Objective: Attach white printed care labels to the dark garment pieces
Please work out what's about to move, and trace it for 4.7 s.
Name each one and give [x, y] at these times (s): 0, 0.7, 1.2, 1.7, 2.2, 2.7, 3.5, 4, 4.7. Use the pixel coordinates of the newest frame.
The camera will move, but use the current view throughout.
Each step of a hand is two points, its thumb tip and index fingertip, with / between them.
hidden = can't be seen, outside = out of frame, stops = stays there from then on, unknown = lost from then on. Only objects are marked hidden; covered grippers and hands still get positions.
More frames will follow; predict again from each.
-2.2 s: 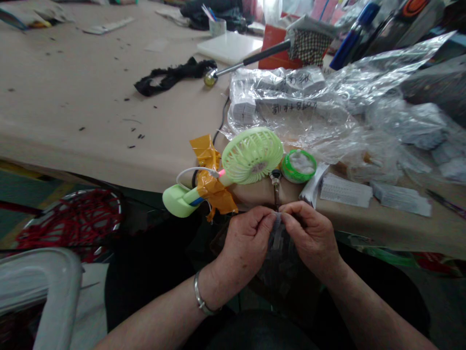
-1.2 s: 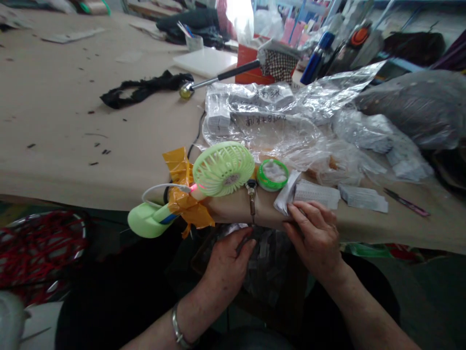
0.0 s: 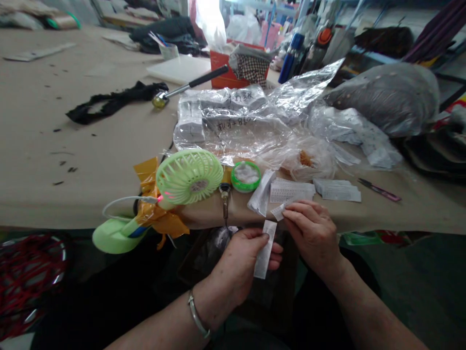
white printed care label set: [265, 249] [281, 249] [284, 252] [282, 255] [272, 264] [271, 301] [274, 310] [263, 316] [253, 297]
left hand: [272, 236]/[277, 236] [292, 231]/[299, 235] [291, 234]/[296, 242] [288, 240]/[293, 246] [282, 245]/[286, 253] [284, 285]/[287, 292] [280, 287]/[290, 298] [280, 292]/[287, 312] [270, 279]/[272, 295]
right hand: [286, 217]/[283, 215] [291, 258]/[284, 258] [323, 216]/[337, 192] [343, 224]/[337, 219] [280, 281]/[271, 282] [287, 325]/[272, 322] [299, 290]/[292, 260] [270, 275]/[270, 279] [264, 272]/[252, 258]

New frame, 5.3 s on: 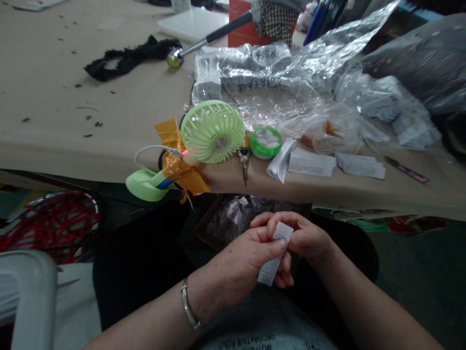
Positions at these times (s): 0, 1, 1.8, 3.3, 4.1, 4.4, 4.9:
white printed care label set: [275, 254] [251, 224] [245, 201] hidden hidden hidden hidden
white printed care label set: hidden hidden hidden hidden [283, 168] [282, 199] [278, 209]
left hand: [293, 241]/[294, 256] [261, 216]/[265, 231] [241, 196]/[247, 200] [239, 203]/[245, 198] [275, 200]/[278, 207] [290, 184]/[293, 190] [287, 197]/[291, 201]
right hand: [291, 248]/[274, 237] [257, 207]/[259, 210] [250, 195]/[250, 200] [270, 152]/[267, 142] [290, 188]/[284, 187] [295, 219]/[285, 220] [304, 184]/[301, 179]

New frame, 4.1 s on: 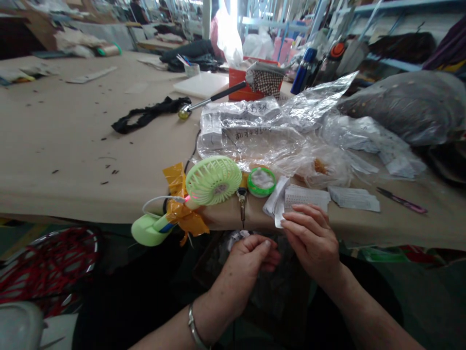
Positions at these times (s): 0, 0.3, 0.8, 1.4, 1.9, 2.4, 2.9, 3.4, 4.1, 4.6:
white printed care label set: [280, 208] [280, 242] [279, 250] [290, 257] [288, 259] [291, 260] [286, 258] [284, 258] [294, 286] [280, 276]
left hand: [274, 241]/[278, 249] [287, 226]/[291, 231] [286, 236]/[291, 239] [298, 237]/[309, 244] [298, 241]/[303, 249] [302, 242]/[305, 249] [300, 244]/[300, 246] [297, 237]/[298, 249] [309, 270]/[316, 291] [292, 259]/[298, 274]
right hand: [288, 227]/[282, 227] [295, 264]/[285, 266] [302, 222]/[299, 216] [301, 269]/[294, 271] [335, 226]/[338, 204] [355, 227]/[349, 222] [297, 278]/[288, 280] [292, 278]/[282, 279] [307, 279]/[293, 265] [292, 260]/[284, 239]

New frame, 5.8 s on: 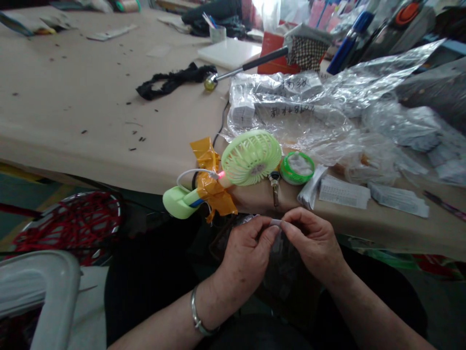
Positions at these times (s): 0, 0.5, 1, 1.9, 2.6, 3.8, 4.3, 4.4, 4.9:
white printed care label set: hidden hidden hidden [318, 206] [314, 247] [318, 250] [321, 252] [320, 254] [315, 254]
left hand: [276, 229]/[283, 228] [273, 219]/[279, 223] [272, 214]/[279, 223] [307, 232]/[312, 241] [321, 227]/[326, 231] [329, 233]/[332, 237] [332, 236]/[333, 239] [332, 236]/[334, 240] [333, 241]/[332, 241]
right hand: [281, 224]/[283, 231] [281, 218]/[281, 225] [281, 215]/[279, 220] [328, 224]/[322, 222] [335, 213]/[332, 203] [379, 221]/[401, 197] [398, 229]/[393, 222] [404, 230]/[399, 224] [322, 270]/[312, 269]

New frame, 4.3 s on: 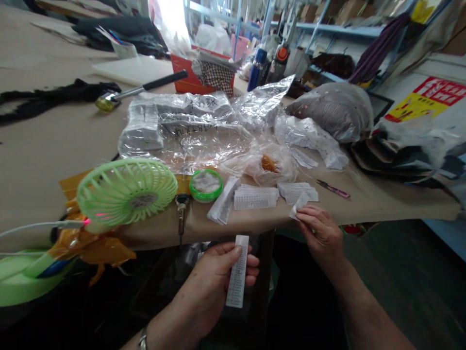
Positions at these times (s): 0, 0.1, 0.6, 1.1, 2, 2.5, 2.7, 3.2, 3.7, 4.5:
white printed care label set: [237, 271] [236, 273] [225, 279] [220, 281] [210, 297] [205, 301] [200, 307] [189, 302] [181, 269] [182, 257]
left hand: [246, 249]/[249, 252] [246, 250]/[249, 252] [238, 259]/[238, 258] [233, 255]/[234, 259] [222, 271]/[228, 282] [218, 271]/[226, 284] [216, 272]/[224, 281] [201, 269]/[210, 285] [177, 261]/[189, 260] [175, 252]/[186, 257]
right hand: [299, 221]/[295, 217] [301, 222]/[297, 218] [234, 293]/[225, 297] [230, 296]/[221, 303] [225, 268]/[222, 246] [218, 275]/[208, 258] [217, 272]/[212, 247] [199, 266]/[201, 271] [187, 255]/[183, 259] [187, 247]/[185, 251]

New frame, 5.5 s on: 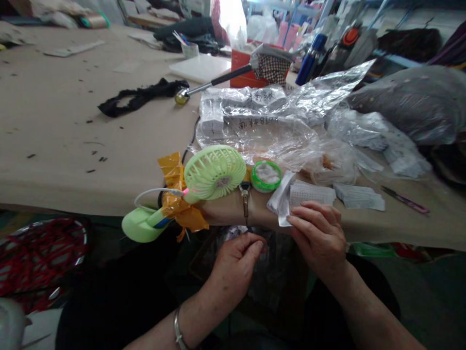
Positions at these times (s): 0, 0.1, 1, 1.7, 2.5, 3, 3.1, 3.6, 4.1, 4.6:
white printed care label set: [285, 208] [286, 219] [286, 250] [293, 256] [294, 255] [283, 256] [283, 256] [284, 260] [285, 279] [290, 294]
left hand: [264, 244]/[270, 248] [276, 237]/[283, 245] [292, 234]/[300, 236] [303, 238]/[307, 243] [309, 241]/[312, 248] [298, 243]/[297, 247] [297, 243]/[296, 247] [294, 243]/[299, 246] [302, 260]/[308, 274] [310, 277]/[312, 296]
right hand: [294, 224]/[287, 222] [298, 238]/[290, 236] [316, 225]/[310, 224] [329, 240]/[329, 221] [309, 274]/[297, 274] [293, 276]/[281, 276] [293, 277]/[281, 277] [302, 259]/[303, 243] [292, 251]/[293, 254] [303, 286]/[288, 270]

